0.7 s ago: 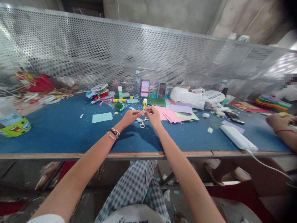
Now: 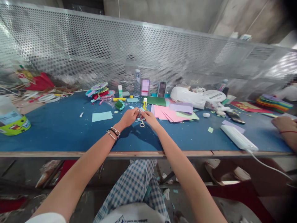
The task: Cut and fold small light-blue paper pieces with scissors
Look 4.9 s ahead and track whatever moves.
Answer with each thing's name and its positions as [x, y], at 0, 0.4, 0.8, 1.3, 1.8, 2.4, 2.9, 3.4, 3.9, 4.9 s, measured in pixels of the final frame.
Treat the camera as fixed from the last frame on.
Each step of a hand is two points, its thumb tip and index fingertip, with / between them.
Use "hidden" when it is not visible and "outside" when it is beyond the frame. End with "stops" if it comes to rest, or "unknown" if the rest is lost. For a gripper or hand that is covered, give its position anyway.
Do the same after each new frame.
small light-blue paper piece: [141, 111] [140, 111] [142, 113] [142, 112] [141, 111] [141, 110] [137, 109] [130, 106] [128, 105] [136, 107]
left hand: [139, 110]/[138, 116] [140, 109]/[137, 117] [142, 109]/[141, 117] [142, 111]/[139, 117] [140, 111]/[138, 111] [143, 113]/[139, 110] [138, 108]/[137, 112] [129, 104]/[130, 107] [127, 104]/[128, 107] [135, 105]/[135, 110]
right hand: [141, 110]/[142, 116] [140, 112]/[141, 119] [142, 109]/[142, 119] [142, 109]/[144, 118] [143, 109]/[141, 114] [144, 111]/[142, 113] [143, 120]/[144, 115] [146, 122]/[143, 118] [145, 124]/[141, 118] [138, 118]/[139, 116]

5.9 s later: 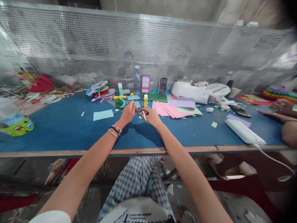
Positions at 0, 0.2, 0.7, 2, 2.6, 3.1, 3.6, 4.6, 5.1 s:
small light-blue paper piece: [138, 105] [138, 105] [137, 105] [138, 104] [143, 111] [129, 115] [155, 131] [143, 108] [141, 109]
left hand: [137, 103]/[137, 108] [136, 103]/[137, 108] [136, 103]/[137, 108] [136, 103]/[137, 109] [142, 111]/[141, 116] [134, 124]/[135, 109] [140, 127]/[151, 121] [143, 112]/[144, 107] [139, 110]/[141, 109]
right hand: [140, 115]/[139, 114] [140, 115]/[139, 114] [139, 115]/[139, 113] [148, 115]/[152, 100] [143, 113]/[144, 113] [144, 112]/[145, 115] [143, 112]/[144, 116] [144, 109]/[144, 112] [145, 109]/[145, 112]

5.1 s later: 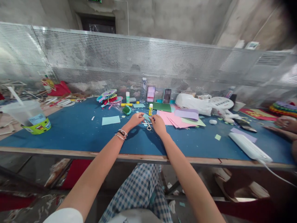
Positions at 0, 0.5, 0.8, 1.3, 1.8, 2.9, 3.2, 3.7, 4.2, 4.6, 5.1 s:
small light-blue paper piece: [147, 117] [147, 118] [140, 113] [141, 113] [140, 114] [144, 115] stops
left hand: [145, 118]/[146, 117] [147, 119]/[146, 120] [141, 116]/[139, 113] [141, 114]/[140, 112] [141, 114]/[142, 111] [144, 117]/[146, 111] [145, 119]/[148, 113] stops
right hand: [150, 118]/[150, 120] [150, 117]/[150, 119] [149, 125]/[151, 122] [155, 125]/[152, 123] [157, 127]/[152, 123] [147, 128]/[145, 126] stops

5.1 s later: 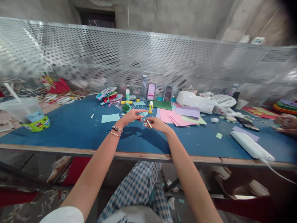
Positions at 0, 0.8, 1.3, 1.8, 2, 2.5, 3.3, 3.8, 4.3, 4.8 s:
left hand: [144, 117]/[147, 111] [143, 116]/[146, 110] [145, 116]/[147, 113] [145, 118]/[146, 114] [146, 118]/[146, 115] [147, 117]/[146, 115] [146, 112]/[146, 114] [142, 110]/[142, 110] [142, 113]/[144, 113] [142, 116]/[144, 109]
right hand: [144, 126]/[145, 125] [145, 127]/[144, 124] [152, 123]/[154, 110] [149, 120]/[148, 117] [149, 119]/[148, 117] [148, 119]/[149, 117] [149, 118]/[148, 119] [149, 123]/[151, 121] [148, 124]/[151, 121] [153, 124]/[151, 122]

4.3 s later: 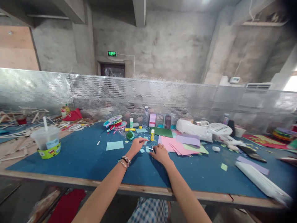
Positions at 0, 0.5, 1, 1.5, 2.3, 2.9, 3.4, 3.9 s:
small white-handled scissors: [152, 150] [153, 149] [155, 150] [156, 151] [155, 152] [156, 155] stops
small light-blue paper piece: [145, 142] [144, 141] [144, 141] [143, 142] [142, 144] [146, 151] stops
right hand: [151, 152]/[154, 149] [156, 152]/[154, 150] [157, 152]/[157, 150] [161, 153]/[158, 150] [154, 153]/[152, 153] [155, 159]/[154, 162] stops

